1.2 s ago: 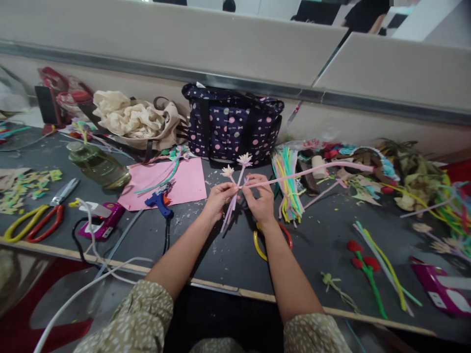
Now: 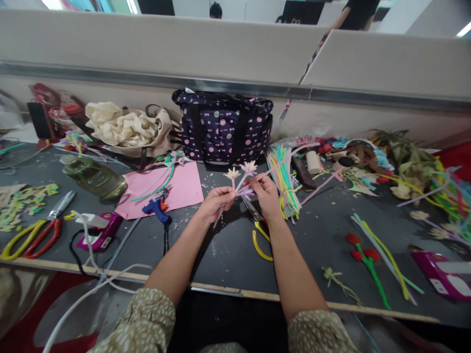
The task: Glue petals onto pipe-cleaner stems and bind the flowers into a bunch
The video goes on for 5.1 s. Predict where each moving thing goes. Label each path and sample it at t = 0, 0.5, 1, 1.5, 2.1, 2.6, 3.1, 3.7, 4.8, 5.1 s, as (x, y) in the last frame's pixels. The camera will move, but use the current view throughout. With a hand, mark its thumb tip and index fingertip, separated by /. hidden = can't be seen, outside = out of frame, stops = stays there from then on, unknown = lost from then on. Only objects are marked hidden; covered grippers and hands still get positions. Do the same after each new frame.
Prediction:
long pink pipe cleaner: (275, 168) (275, 169) (267, 179) (297, 195) (294, 196) (292, 196) (292, 199) (296, 205) (289, 170) (284, 171)
left hand: (237, 194)/(234, 198) (234, 192)/(233, 194) (235, 189)/(231, 187) (230, 189)/(230, 190) (232, 187)/(229, 191) (232, 188)/(229, 188) (234, 190)/(230, 187) (236, 190)/(233, 191) (237, 193)/(232, 193) (240, 198)/(236, 196)
right hand: (251, 179)/(253, 183) (251, 179)/(253, 181) (242, 185)/(241, 185) (237, 188)/(233, 188) (236, 187)/(233, 188) (237, 186)/(234, 186) (235, 188)/(232, 186) (234, 189)/(230, 186) (253, 179)/(250, 181) (257, 179)/(255, 181)

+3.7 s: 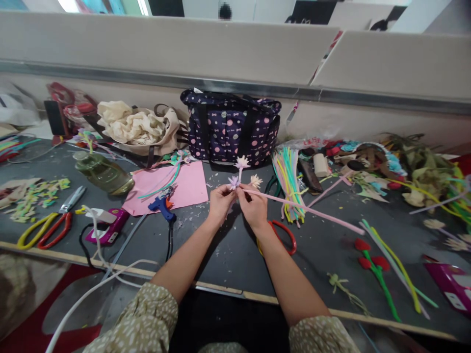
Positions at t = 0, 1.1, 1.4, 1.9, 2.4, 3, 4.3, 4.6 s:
long pink pipe cleaner: (303, 208) (297, 172) (291, 172) (289, 173) (285, 178) (286, 177) (299, 213) (301, 213)
right hand: (239, 189)/(236, 186) (259, 180)/(256, 181) (263, 180)/(261, 182) (262, 182)/(262, 185) (249, 188)/(251, 187) (241, 189)/(244, 190) (241, 188)/(236, 189) (242, 188)/(237, 188)

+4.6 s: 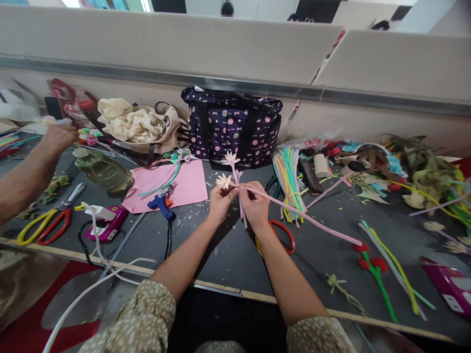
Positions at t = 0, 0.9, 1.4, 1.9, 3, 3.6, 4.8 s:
long pink pipe cleaner: (300, 214) (305, 207) (304, 198) (303, 197) (299, 175) (289, 171) (275, 179)
right hand: (242, 187)/(237, 188) (242, 187)/(241, 189) (243, 187)/(242, 189) (243, 186)/(243, 187) (250, 184)/(249, 186) (253, 184)/(253, 185) (255, 185)/(255, 186)

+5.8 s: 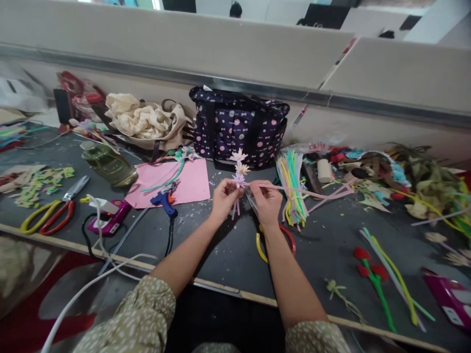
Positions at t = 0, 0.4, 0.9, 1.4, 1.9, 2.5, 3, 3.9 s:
long pink pipe cleaner: (296, 190) (295, 210) (297, 206) (298, 195) (300, 197) (304, 199) (302, 198) (307, 189)

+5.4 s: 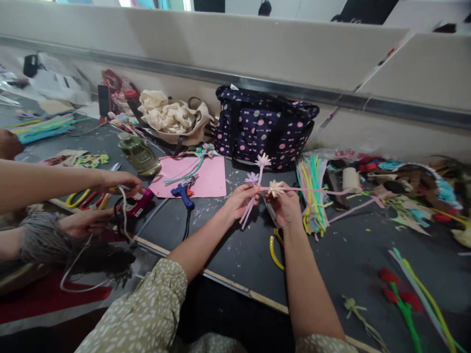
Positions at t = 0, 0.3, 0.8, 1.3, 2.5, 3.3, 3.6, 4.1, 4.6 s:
long pink pipe cleaner: (313, 190) (315, 193) (320, 190) (341, 218) (335, 201) (324, 195) (331, 196) (331, 180) (311, 179)
right hand: (271, 189)/(274, 190) (267, 187)/(268, 188) (270, 187)/(271, 189) (268, 189)/(267, 191) (269, 187)/(267, 189) (267, 187)/(264, 190) (268, 188)/(267, 189) (272, 188)/(269, 189) (275, 185)/(273, 189)

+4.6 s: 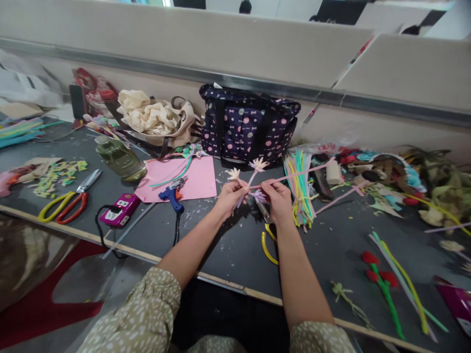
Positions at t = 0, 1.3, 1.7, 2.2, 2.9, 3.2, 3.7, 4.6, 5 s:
long pink pipe cleaner: (296, 175) (311, 189) (304, 200) (304, 200) (301, 197) (308, 183) (303, 184) (306, 177) (290, 181)
right hand: (263, 182)/(262, 186) (255, 186)/(252, 185) (253, 188)/(249, 186) (251, 188)/(247, 187) (255, 187)/(251, 187) (258, 186)/(256, 186) (258, 187)/(254, 188) (260, 184)/(259, 186) (263, 183)/(263, 186)

